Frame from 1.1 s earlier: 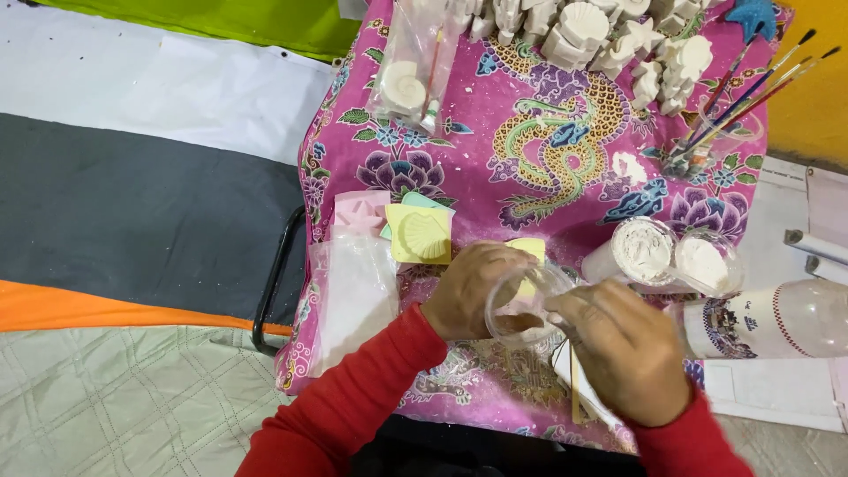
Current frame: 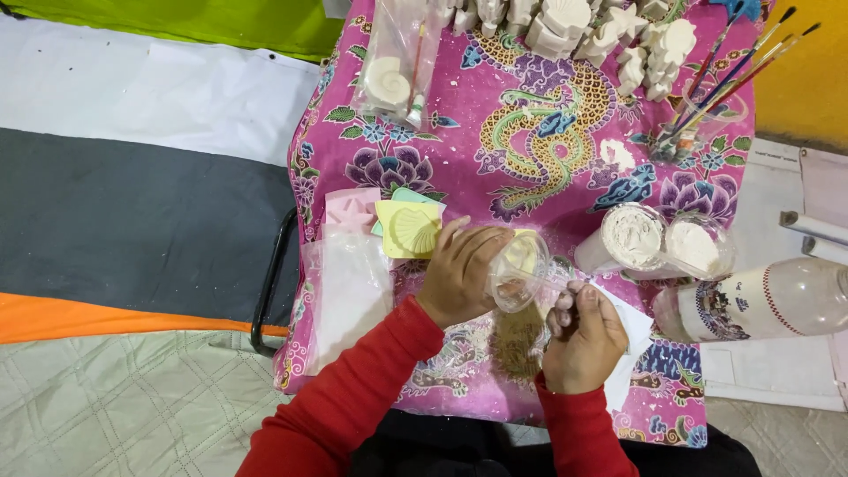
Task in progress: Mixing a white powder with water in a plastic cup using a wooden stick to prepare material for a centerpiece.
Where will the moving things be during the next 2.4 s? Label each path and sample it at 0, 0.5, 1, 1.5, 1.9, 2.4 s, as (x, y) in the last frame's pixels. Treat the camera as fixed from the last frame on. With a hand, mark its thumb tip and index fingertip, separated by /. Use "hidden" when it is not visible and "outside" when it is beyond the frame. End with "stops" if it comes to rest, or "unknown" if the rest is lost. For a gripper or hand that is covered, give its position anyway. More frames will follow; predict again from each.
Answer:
clear plastic cup: (518, 273) (490, 248) (459, 228) (459, 230) (474, 241) (503, 275)
clear plastic spoon: (541, 282) (584, 264) (559, 276) (541, 283) (567, 274) (526, 296)
left hand: (527, 291)/(507, 236) (512, 272)/(470, 210) (490, 252)/(429, 194) (492, 254)/(431, 196) (499, 259)/(447, 206) (515, 279)/(495, 244)
right hand: (588, 287)/(575, 286) (675, 288)/(655, 287) (630, 297)/(616, 296) (580, 314)/(568, 310) (641, 302)/(628, 302) (546, 314)/(539, 308)

